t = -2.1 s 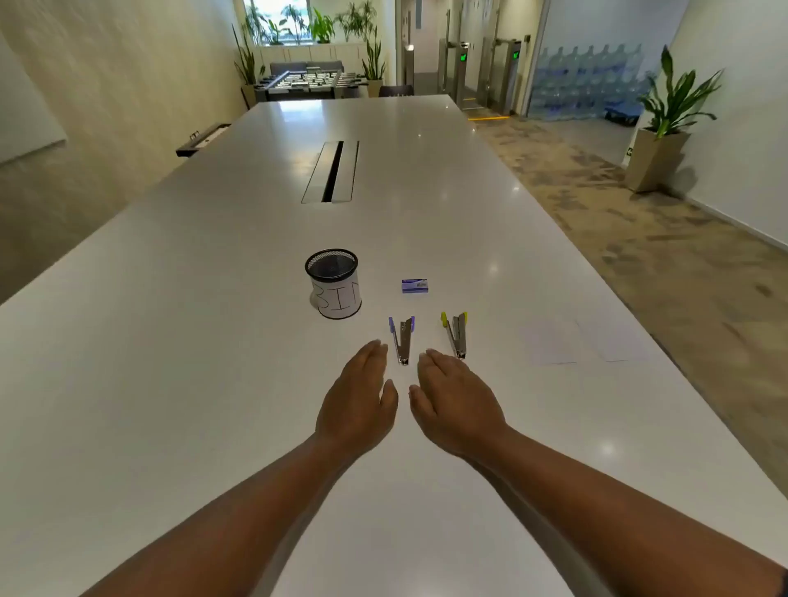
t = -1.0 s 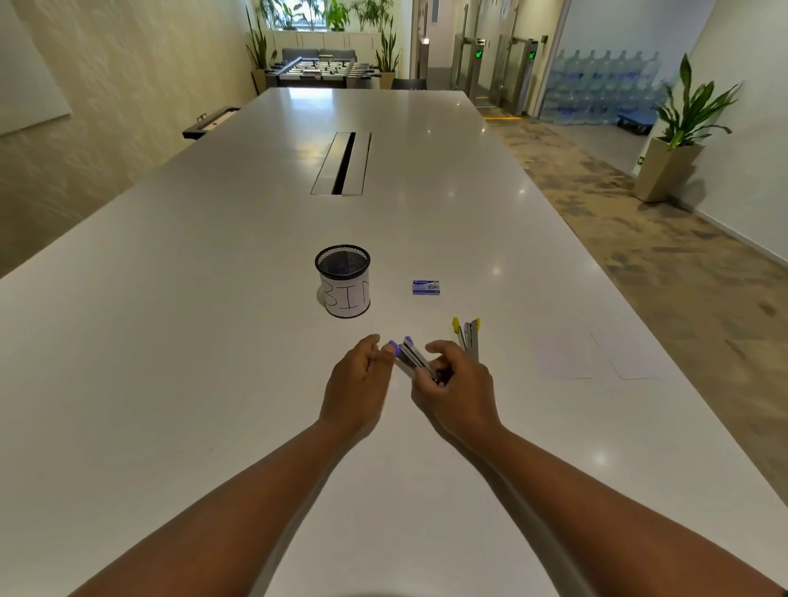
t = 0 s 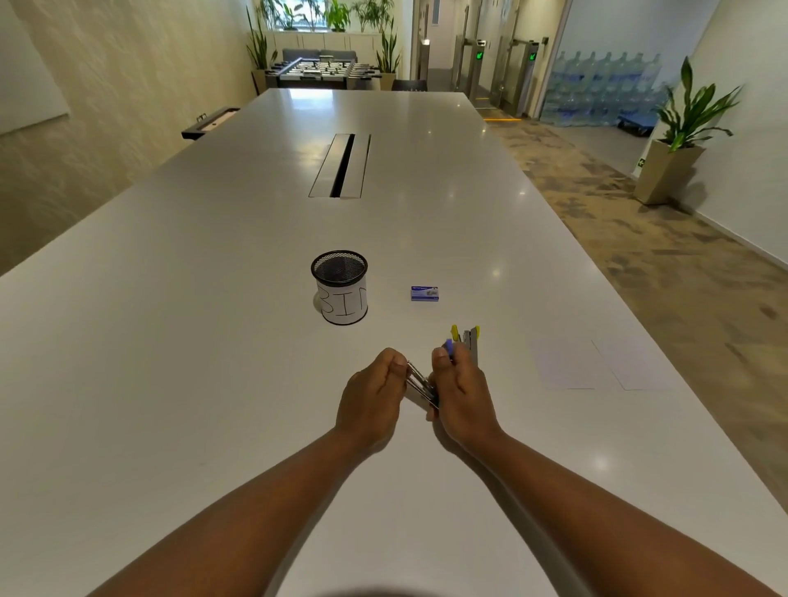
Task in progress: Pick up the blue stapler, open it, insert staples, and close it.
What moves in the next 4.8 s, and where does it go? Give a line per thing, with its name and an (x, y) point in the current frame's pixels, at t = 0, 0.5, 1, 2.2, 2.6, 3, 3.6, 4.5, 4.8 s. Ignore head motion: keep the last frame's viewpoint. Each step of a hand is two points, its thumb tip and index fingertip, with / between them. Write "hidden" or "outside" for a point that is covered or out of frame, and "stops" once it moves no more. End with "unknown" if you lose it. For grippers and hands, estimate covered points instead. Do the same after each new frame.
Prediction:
blue stapler: (426, 384) (411, 378) (423, 385) (428, 402) stops
left hand: (399, 356)/(404, 380) (368, 343)/(384, 341) (393, 340)/(392, 345) (406, 353)/(414, 332) (405, 354)/(413, 335) (406, 350)/(412, 327) stops
right hand: (441, 348)/(438, 366) (434, 370)/(442, 378) (433, 394)/(441, 405) (412, 398)/(414, 341) (413, 399)/(412, 343) (405, 401)/(410, 344) (408, 399)/(415, 366) (409, 392)/(420, 374) (409, 393)/(420, 373)

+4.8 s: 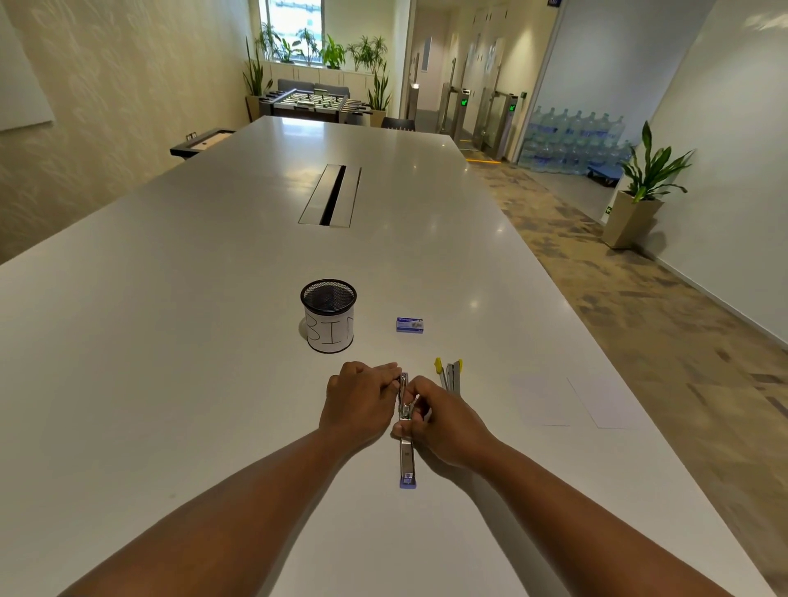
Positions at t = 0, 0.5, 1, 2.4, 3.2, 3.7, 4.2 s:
left hand: (394, 379)/(398, 364) (387, 354)/(394, 345) (404, 324)/(404, 311) (410, 333)/(412, 327) stops
right hand: (393, 425)/(404, 405) (446, 341)/(441, 340) (433, 333)/(433, 324) (433, 327)/(427, 330) (430, 331)/(429, 329) (440, 333)/(433, 333) (421, 347)/(420, 347)

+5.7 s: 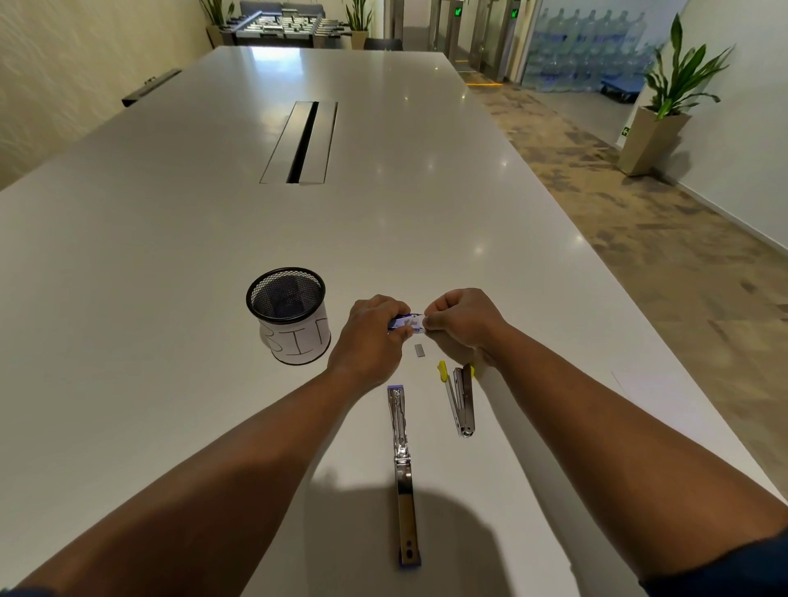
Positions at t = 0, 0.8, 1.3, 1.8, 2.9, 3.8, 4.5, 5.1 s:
strip of staples: (420, 351) (420, 351) (421, 350) (406, 352) (398, 416) (400, 420) hidden hidden
left hand: (408, 324)/(407, 312) (410, 324)/(410, 314) (405, 326)/(407, 309) (403, 348)/(414, 343) (399, 416)/(407, 409) (400, 418)/(410, 419) (397, 431)/(399, 391) (393, 395)/(402, 400)
right hand: (426, 324)/(428, 324) (428, 326)/(428, 322) (429, 362)/(424, 349) (407, 360)/(407, 355) (388, 469)/(401, 427) (392, 458)/(404, 420) (392, 460)/(405, 419) (392, 464)/(418, 445)

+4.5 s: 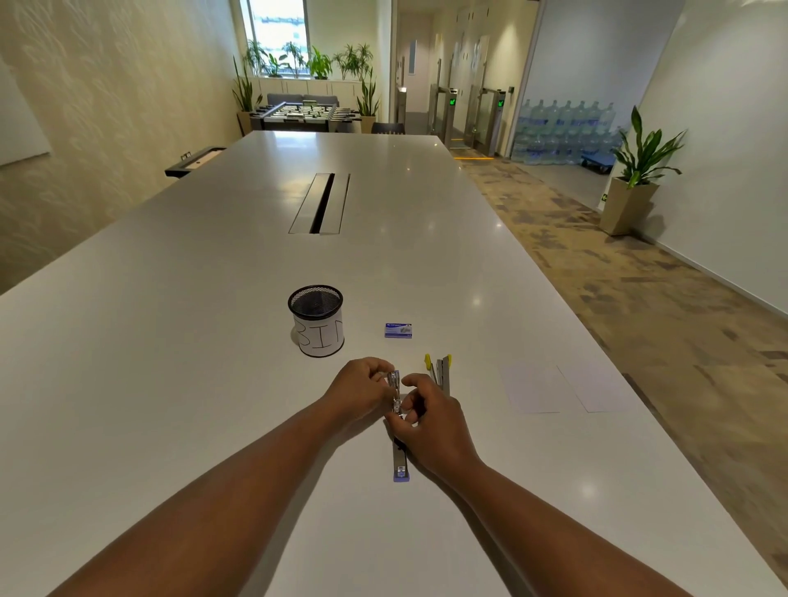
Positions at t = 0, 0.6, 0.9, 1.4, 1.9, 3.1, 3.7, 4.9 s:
blue stapler: (399, 425) (399, 426) (400, 426) (400, 431) (400, 432) (401, 415) (389, 388) (402, 391)
left hand: (392, 398)/(394, 372) (390, 375)/(396, 378) (388, 374)/(393, 379) (390, 375)/(394, 379) (392, 374)/(393, 379) (404, 380)/(391, 359) (384, 375)/(369, 346) (383, 362)/(397, 372)
right hand: (388, 412)/(397, 383) (388, 416)/(406, 401) (390, 412)/(400, 407) (399, 402)/(395, 406) (393, 405)/(391, 398) (395, 403)/(405, 373) (398, 416)/(402, 390) (387, 403)/(400, 369)

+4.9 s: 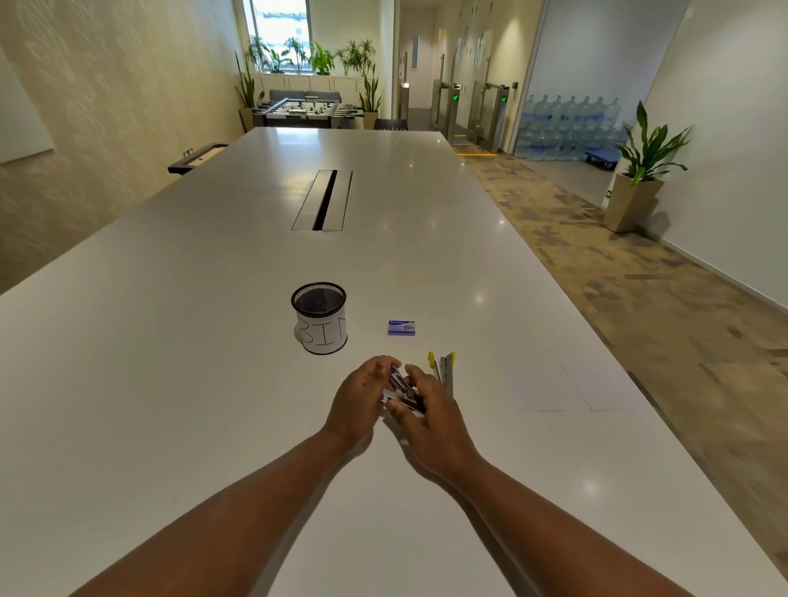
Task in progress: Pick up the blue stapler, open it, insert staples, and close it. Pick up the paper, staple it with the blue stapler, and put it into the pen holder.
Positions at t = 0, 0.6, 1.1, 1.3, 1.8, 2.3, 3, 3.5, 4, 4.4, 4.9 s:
blue stapler: (405, 389) (389, 406) (390, 404) (391, 402) (535, 382) (599, 395) (546, 373) (472, 348) (457, 350) (462, 342) (454, 344)
small white paper: (537, 386) (537, 386) (537, 386) (537, 386) (537, 386) (537, 386) (491, 362) (418, 364) (402, 385) stops
left hand: (386, 359)/(401, 369) (379, 360)/(382, 386) (378, 362)/(383, 385) (375, 367)/(383, 382) (476, 385)/(484, 391) (543, 398)/(527, 351) (492, 360)/(487, 342) (423, 358)/(423, 329) (405, 359)/(411, 355) (405, 351)/(409, 349) (406, 354)/(405, 348)
right hand: (391, 401)/(403, 367) (380, 407)/(391, 414) (378, 408)/(392, 413) (395, 413)/(397, 413) (529, 402)/(538, 402) (589, 411)/(589, 419) (525, 361)/(516, 376) (439, 354)/(443, 358) (422, 362)/(430, 369) (424, 357)/(434, 353) (425, 357)/(427, 357)

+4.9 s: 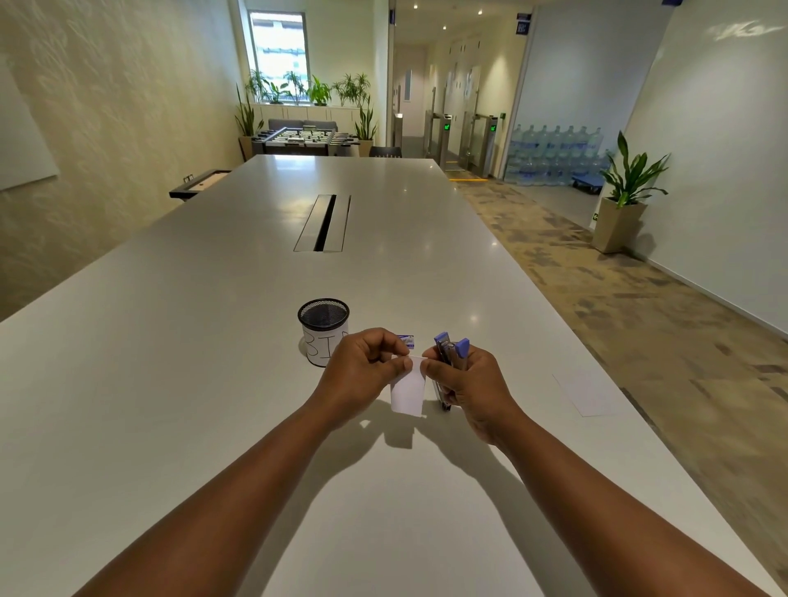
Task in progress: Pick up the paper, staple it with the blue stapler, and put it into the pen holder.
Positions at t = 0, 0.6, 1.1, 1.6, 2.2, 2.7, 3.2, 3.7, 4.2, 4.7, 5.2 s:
blue stapler: (452, 352) (437, 359) (443, 356) (457, 356) (459, 361) (430, 393) (416, 395) (416, 398) (408, 401) (398, 383) (392, 379)
small white paper: (408, 386) (397, 392) (403, 390) (406, 377) (408, 367) (400, 349) (413, 361) (412, 366) (386, 354) (378, 347) (378, 342)
left hand: (407, 362)/(407, 356) (395, 352)/(396, 368) (400, 355)/(383, 392) (393, 365)/(381, 393) (399, 375)/(384, 354) (389, 361)/(388, 344) (390, 365)/(400, 355) (384, 365)/(399, 357) (365, 356)/(374, 344) (360, 353)/(365, 339) (359, 350)/(365, 337)
right hand: (425, 364)/(427, 365) (416, 369)/(425, 382) (419, 370)/(421, 376) (432, 370)/(432, 374) (433, 371)/(432, 379) (425, 365)/(418, 378) (404, 369)/(400, 357) (402, 364)/(399, 361) (393, 395)/(394, 384) (389, 378)/(411, 389) (383, 372)/(405, 381)

